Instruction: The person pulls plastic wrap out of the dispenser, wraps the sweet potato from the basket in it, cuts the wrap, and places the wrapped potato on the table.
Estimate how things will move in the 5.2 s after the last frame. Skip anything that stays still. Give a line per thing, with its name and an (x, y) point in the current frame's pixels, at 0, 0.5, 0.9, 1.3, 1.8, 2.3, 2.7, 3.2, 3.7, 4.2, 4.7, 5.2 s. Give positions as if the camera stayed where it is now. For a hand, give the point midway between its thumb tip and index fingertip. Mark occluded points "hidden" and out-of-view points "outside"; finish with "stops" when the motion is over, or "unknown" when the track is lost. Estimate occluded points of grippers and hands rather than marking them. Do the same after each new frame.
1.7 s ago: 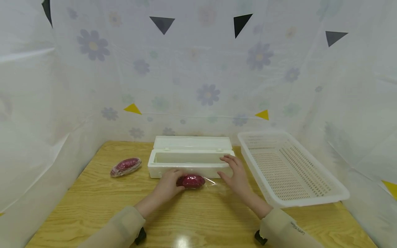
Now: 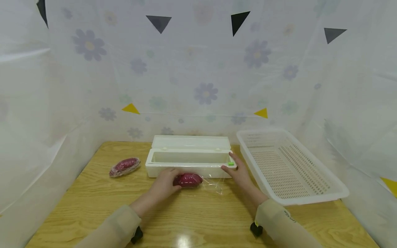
clear plastic wrap sheet: (198, 180) (200, 182) (210, 185) stops
left hand: (184, 181) (186, 177) (205, 164) (217, 157) (229, 159) (233, 164) (235, 163) (235, 164) (233, 164) (231, 165) (226, 164) (226, 164)

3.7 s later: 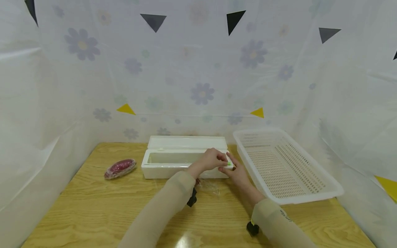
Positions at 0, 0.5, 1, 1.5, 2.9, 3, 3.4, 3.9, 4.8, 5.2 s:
green slide cutter: (228, 163) (227, 163) (223, 163) (222, 164) (214, 164) (214, 164) (212, 164) (202, 164) (175, 164) (164, 164)
left hand: (230, 164) (228, 165) (223, 164) (223, 164) (216, 164) (216, 164) (214, 164) (204, 164) (177, 165) (165, 165)

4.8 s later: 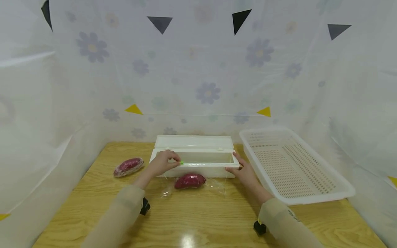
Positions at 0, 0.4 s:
green slide cutter: (181, 163) (171, 162)
left hand: (183, 164) (172, 164)

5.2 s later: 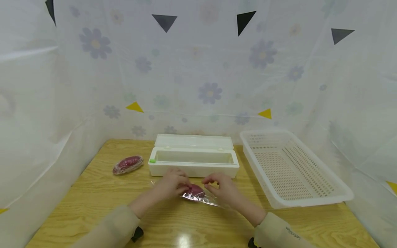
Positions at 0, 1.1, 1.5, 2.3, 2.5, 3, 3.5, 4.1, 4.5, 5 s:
left hand: (191, 188) (193, 190) (195, 188) (196, 191) (197, 193) (192, 193) (191, 199) (194, 189) (195, 192) (184, 193)
right hand: (205, 185) (197, 191) (198, 191) (198, 190) (202, 191) (202, 189) (202, 187) (201, 191) stops

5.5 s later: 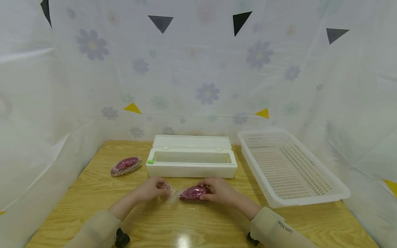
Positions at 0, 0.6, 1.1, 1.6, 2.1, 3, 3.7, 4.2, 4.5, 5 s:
clear plastic wrap sheet: (187, 193) (187, 192) (187, 193) (185, 194) (188, 193) (193, 191) (195, 192) (196, 192) (195, 191) (191, 193)
left hand: (172, 191) (168, 185) (171, 194) (162, 196) (169, 190) (180, 189) (191, 193) stops

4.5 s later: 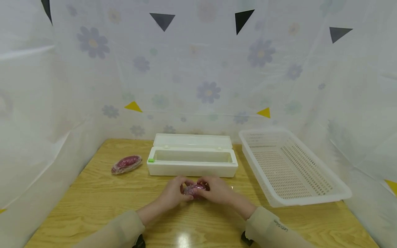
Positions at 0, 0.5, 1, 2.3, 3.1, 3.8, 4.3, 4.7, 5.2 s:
left hand: (195, 191) (194, 193) (193, 195) (184, 190) (184, 190) (191, 191) (197, 193) stops
right hand: (197, 188) (194, 188) (197, 187) (231, 184) (229, 187) (217, 185) (209, 188) (207, 190) (202, 192)

